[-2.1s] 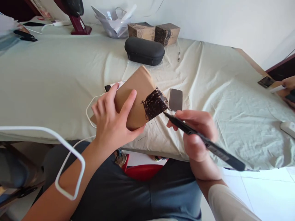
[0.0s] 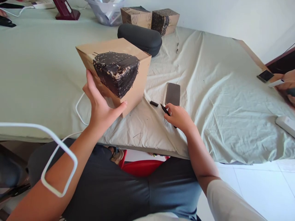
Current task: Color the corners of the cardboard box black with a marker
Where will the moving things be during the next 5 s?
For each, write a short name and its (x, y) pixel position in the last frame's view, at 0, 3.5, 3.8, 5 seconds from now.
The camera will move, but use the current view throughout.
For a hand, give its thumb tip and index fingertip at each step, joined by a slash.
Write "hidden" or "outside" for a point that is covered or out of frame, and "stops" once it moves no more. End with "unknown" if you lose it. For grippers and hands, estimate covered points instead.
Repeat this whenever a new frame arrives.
large cardboard box with a blackened corner: (118, 75) (125, 75) (125, 75) (136, 104)
black marker: (167, 113) (165, 112) (158, 108) hidden
black marker cap: (154, 104) hidden (161, 99) hidden
left hand: (122, 107)/(88, 70) (132, 110)/(100, 74) (132, 109)/(93, 71) (84, 74)/(106, 77)
right hand: (167, 114)/(164, 111) (164, 111)/(163, 116) (156, 112)/(155, 107) (184, 115)/(175, 83)

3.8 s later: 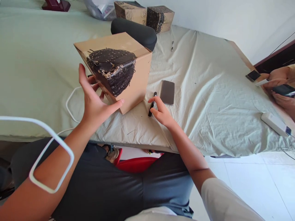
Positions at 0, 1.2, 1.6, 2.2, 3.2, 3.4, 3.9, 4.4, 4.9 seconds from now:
large cardboard box with a blackened corner: (118, 69) (128, 100) (135, 84) (131, 99) (130, 125) (137, 103) (132, 104) (126, 96) (107, 85)
left hand: (126, 106)/(83, 65) (71, 65)/(97, 71) (100, 92)/(109, 82) (123, 127)/(107, 91) (103, 95)/(113, 84) (92, 115)/(106, 73) (110, 118)/(93, 65) (114, 131)/(73, 58) (106, 100)/(56, 49)
right hand: (150, 109)/(149, 104) (176, 110)/(169, 79) (146, 121)/(171, 81) unknown

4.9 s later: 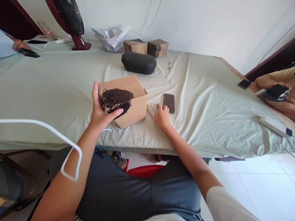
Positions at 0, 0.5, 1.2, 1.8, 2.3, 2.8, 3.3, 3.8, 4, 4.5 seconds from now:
large cardboard box with a blackened corner: (124, 100) (125, 102) (127, 105) (127, 105) (128, 104) (128, 105) (128, 108) (127, 109) (127, 108) (127, 106)
black marker: hidden (156, 117) (156, 117) (156, 117) (162, 102) (165, 96) (135, 105) (132, 103) (131, 102) (164, 107)
black marker cap: hidden (152, 110) (152, 110) (152, 110) (161, 94) (150, 119) stops
dark smartphone: (169, 103) (167, 103) (158, 121) (162, 122) (135, 158) stops
left hand: (123, 111)/(97, 81) (122, 111)/(96, 83) (123, 110)/(102, 82) (122, 110)/(102, 83) (123, 111)/(102, 83) (124, 112)/(102, 83) (130, 121)/(101, 87) (129, 121)/(103, 87) (129, 121)/(103, 87) (126, 116)/(98, 84)
right hand: (158, 114)/(157, 106) (162, 108)/(170, 102) (172, 103)/(164, 101) (169, 107)/(170, 106) (162, 104)/(161, 103) (162, 99)/(162, 99) (123, 90)/(128, 96) (118, 100)/(119, 102) (118, 101)/(117, 103) (155, 103)/(158, 91)

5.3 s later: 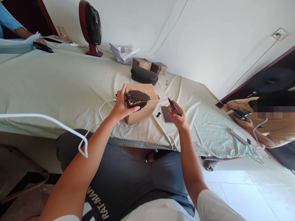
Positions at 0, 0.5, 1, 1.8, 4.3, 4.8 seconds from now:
black marker: (174, 107) (174, 105) (163, 108) (155, 112) stops
right hand: (172, 114)/(172, 101) (172, 106)/(172, 106) (161, 107)/(162, 110) (165, 112)/(168, 107) (171, 111)/(166, 109) (174, 111)/(174, 108)

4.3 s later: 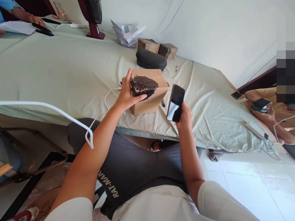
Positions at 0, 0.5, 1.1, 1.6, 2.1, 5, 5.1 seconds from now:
large cardboard box with a blackened corner: (148, 90) (149, 91) (148, 90) (148, 91) (149, 90) (160, 98) (158, 103)
dark smartphone: (176, 103) (179, 103) (175, 100) (175, 98) (175, 98) hidden (192, 98)
left hand: (147, 98)/(131, 69) (146, 98)/(131, 69) (146, 99)/(131, 69) (146, 99)/(131, 70) (146, 98)/(132, 70) (135, 94)/(142, 86) (136, 99)/(142, 84)
right hand: (182, 101)/(176, 100) (184, 101)/(184, 99) (170, 103)/(178, 102) (170, 98)/(179, 99) (171, 99)/(180, 98) (185, 110)/(187, 90) (181, 106)/(186, 92)

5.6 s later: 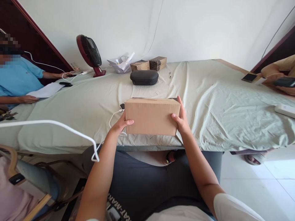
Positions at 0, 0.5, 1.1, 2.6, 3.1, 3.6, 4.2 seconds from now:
large cardboard box with a blackened corner: (152, 116) (150, 114) (155, 113) (140, 119) (152, 116) (145, 116) (136, 116)
left hand: (133, 121)/(134, 107) (131, 120)/(131, 105) (139, 129)/(126, 100) (115, 111)/(133, 106) (132, 118)/(138, 103) (132, 122)/(131, 102) (128, 126)/(116, 96)
right hand: (172, 114)/(178, 95) (169, 119)/(175, 96) (179, 108)/(169, 103) (169, 113)/(154, 112) (158, 126)/(160, 107) (153, 136)/(162, 103) (159, 119)/(154, 106)

